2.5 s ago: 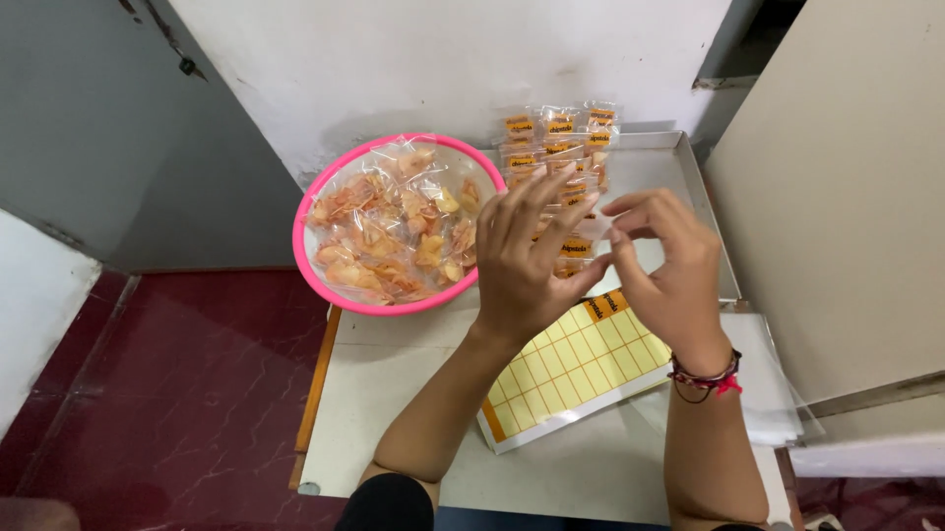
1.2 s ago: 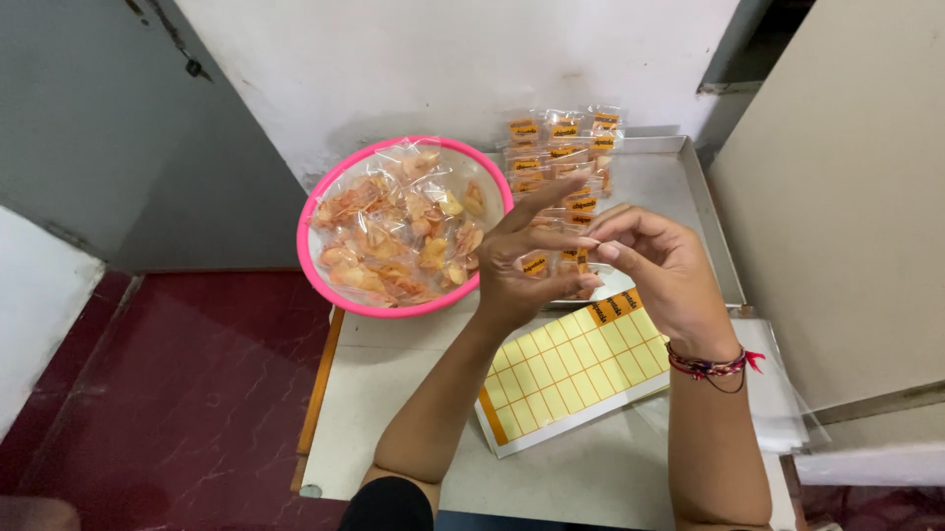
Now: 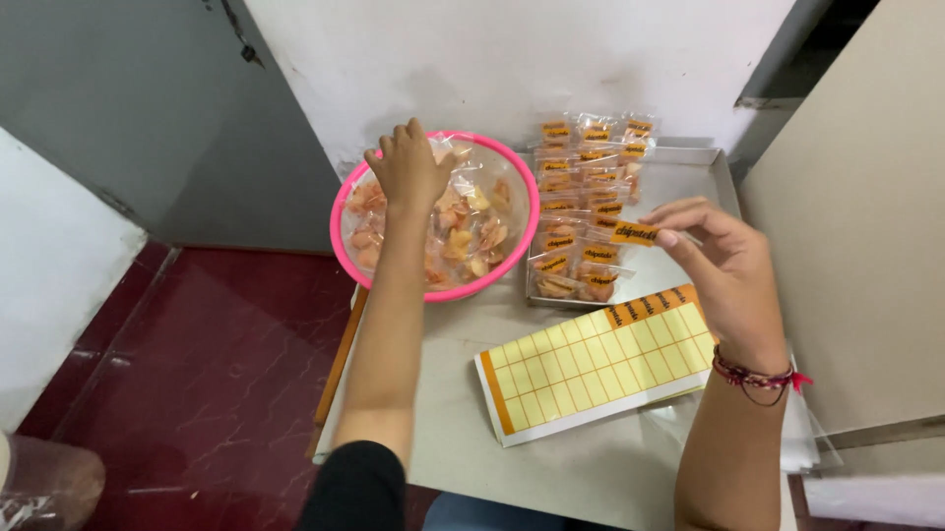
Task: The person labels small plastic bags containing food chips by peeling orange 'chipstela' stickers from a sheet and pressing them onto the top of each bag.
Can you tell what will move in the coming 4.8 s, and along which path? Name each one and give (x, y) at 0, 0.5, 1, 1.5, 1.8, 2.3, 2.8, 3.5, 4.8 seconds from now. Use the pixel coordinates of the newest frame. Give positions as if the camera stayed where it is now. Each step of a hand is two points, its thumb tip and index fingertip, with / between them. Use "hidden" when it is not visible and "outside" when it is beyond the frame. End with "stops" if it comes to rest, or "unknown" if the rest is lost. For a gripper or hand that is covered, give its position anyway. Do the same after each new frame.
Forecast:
small clear bag of chips: hidden hidden (567, 171) (641, 197) (613, 192) (623, 247) (640, 271) (651, 263) (640, 280)
orange chipstela sticker: (635, 233) (660, 242) (725, 162) (803, 126) (738, 145) (771, 124) (713, 139) (727, 140) (726, 141)
left hand: (461, 154)/(414, 129) (450, 161)/(422, 138) (557, 187)/(550, 146) (608, 198)/(578, 182) (591, 206)/(617, 211) (619, 257)/(633, 265) (627, 278)/(634, 268) (648, 274)/(641, 211) (657, 265)/(658, 249)
right hand: (660, 230)/(653, 235) (693, 247)/(683, 246) (712, 224)/(743, 170) (684, 221)/(818, 154) (622, 241)/(756, 157) (677, 225)/(775, 151) (648, 253)/(728, 156) (660, 246)/(744, 159) (668, 254)/(742, 160)

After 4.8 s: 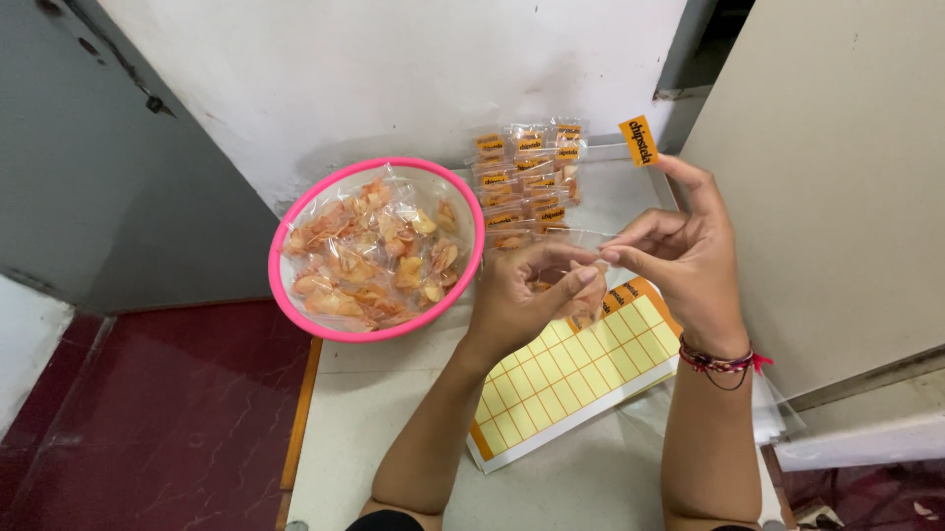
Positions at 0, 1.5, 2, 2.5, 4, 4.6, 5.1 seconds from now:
orange chipstela sticker: (638, 142) (593, 245) (590, 244) (586, 247) stops
left hand: (594, 270)/(593, 253) (554, 253)/(578, 263) (581, 253)/(587, 257) (575, 250)/(586, 257) (561, 249)/(577, 271) stops
right hand: (605, 257)/(656, 158) (612, 234)/(613, 245) (609, 237)/(613, 245) (604, 239)/(607, 246) (589, 248)/(606, 249) (593, 246)/(615, 240) (603, 236)/(642, 191)

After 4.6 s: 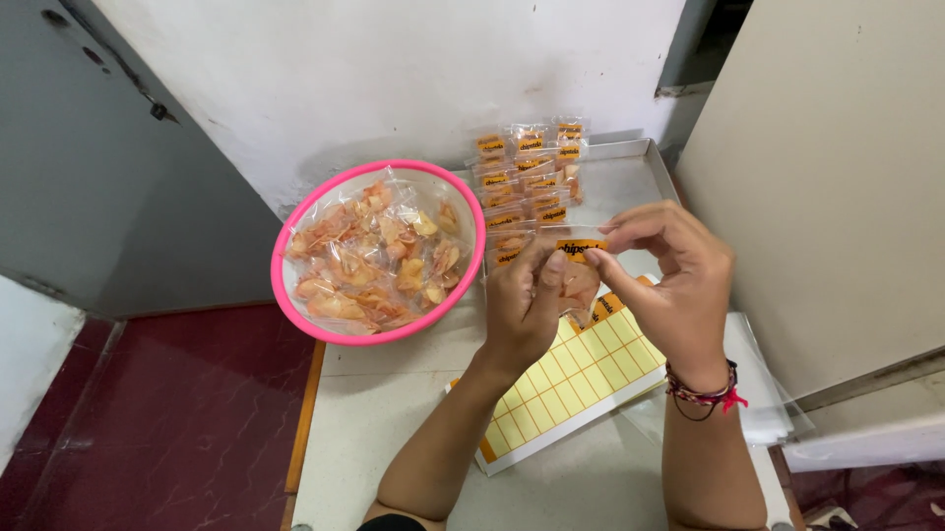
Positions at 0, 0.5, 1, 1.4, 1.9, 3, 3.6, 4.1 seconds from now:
left hand: (553, 252)/(576, 272) (549, 252)/(574, 278) (570, 255)/(557, 222) (569, 246)/(568, 252) (564, 256)/(564, 265) (579, 254)/(575, 237) (564, 250)/(560, 243) (552, 248)/(556, 256)
right hand: (589, 247)/(611, 241) (599, 237)/(638, 190) (581, 248)/(595, 244) (577, 264)/(584, 248) (586, 257)/(594, 264) (594, 242)/(607, 255) (582, 256)/(596, 255) (586, 254)/(603, 260)

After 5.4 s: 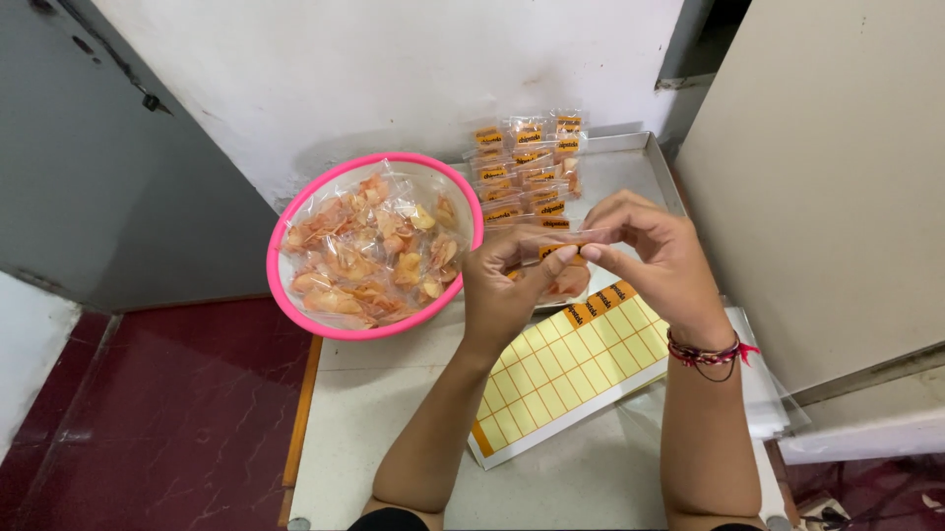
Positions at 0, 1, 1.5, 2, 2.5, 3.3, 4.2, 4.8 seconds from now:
orange chipstela sticker: (563, 254) (576, 259) (579, 258) (583, 250) (576, 246) stops
left hand: (583, 250)/(572, 242) (565, 247)/(576, 254) (559, 243)/(579, 249) (583, 259)/(579, 253) (572, 254)/(566, 253) (565, 251)/(567, 256) stops
right hand: (576, 251)/(578, 241) (587, 248)/(593, 251) (595, 247)/(600, 249) (595, 235)/(602, 242) (580, 257)/(593, 253) (585, 248)/(590, 249) (594, 227)/(589, 238) (591, 228)/(587, 233)

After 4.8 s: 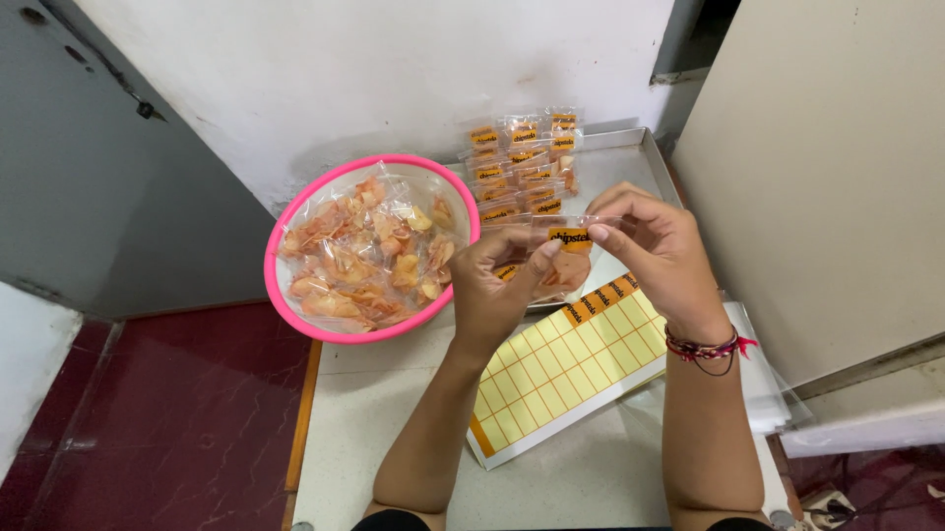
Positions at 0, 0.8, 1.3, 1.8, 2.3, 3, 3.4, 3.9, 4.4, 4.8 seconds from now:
small clear bag of chips: (563, 260) (559, 271) (557, 273) (560, 276) (559, 277) (575, 288) (583, 289) (576, 270) stops
orange chipstela sticker: (570, 237) (560, 252) (559, 254) (560, 260) (559, 263) (573, 273) (580, 275) (577, 252) stops
left hand: (558, 243)/(551, 238) (560, 239)/(559, 239) (551, 229)/(560, 246) (577, 254)/(568, 245) (571, 251)/(565, 246) (569, 255)/(574, 253) (571, 264)/(569, 265) (578, 259)/(571, 241) (577, 251)/(574, 238) (583, 254)/(565, 263)
right hand: (585, 226)/(581, 231) (576, 243)/(576, 250) (577, 244)/(576, 250) (574, 249)/(572, 251) (571, 251)/(569, 252) (583, 260)/(585, 266) (585, 265)/(587, 270) (593, 243)/(595, 247) (586, 250)/(587, 243) (585, 251)/(590, 252)

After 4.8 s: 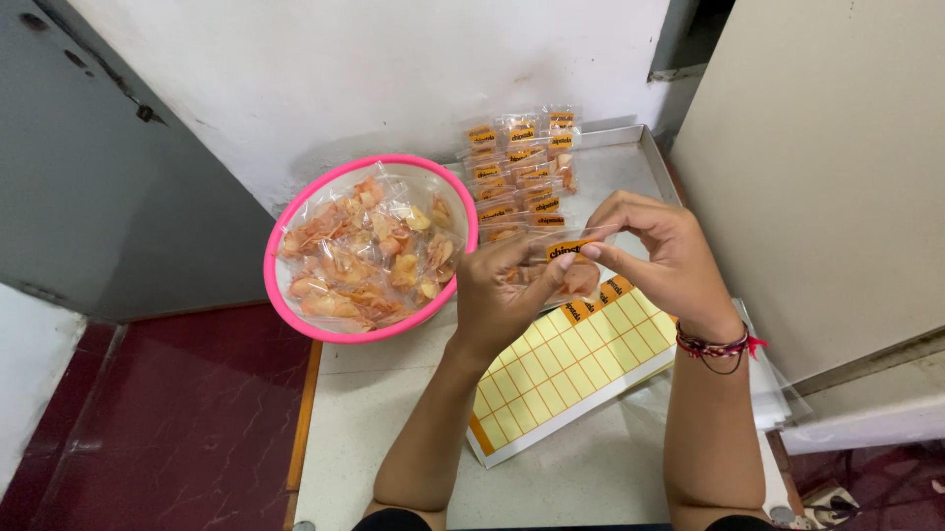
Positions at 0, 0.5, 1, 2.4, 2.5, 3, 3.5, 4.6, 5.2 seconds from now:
left hand: (579, 250)/(561, 259) (573, 253)/(561, 263) (571, 252)/(562, 258) (549, 244)/(548, 248) (553, 243)/(552, 246) (563, 251)/(556, 252) (560, 250)/(554, 242) (557, 249)/(559, 259) (565, 245)/(560, 250)
right hand: (581, 247)/(586, 248) (578, 247)/(583, 246) (583, 245)/(588, 244) (571, 254)/(575, 231) (570, 260)/(574, 247) (575, 261)/(582, 253) (588, 242)/(603, 241) (591, 234)/(596, 243) (568, 253)/(572, 247)

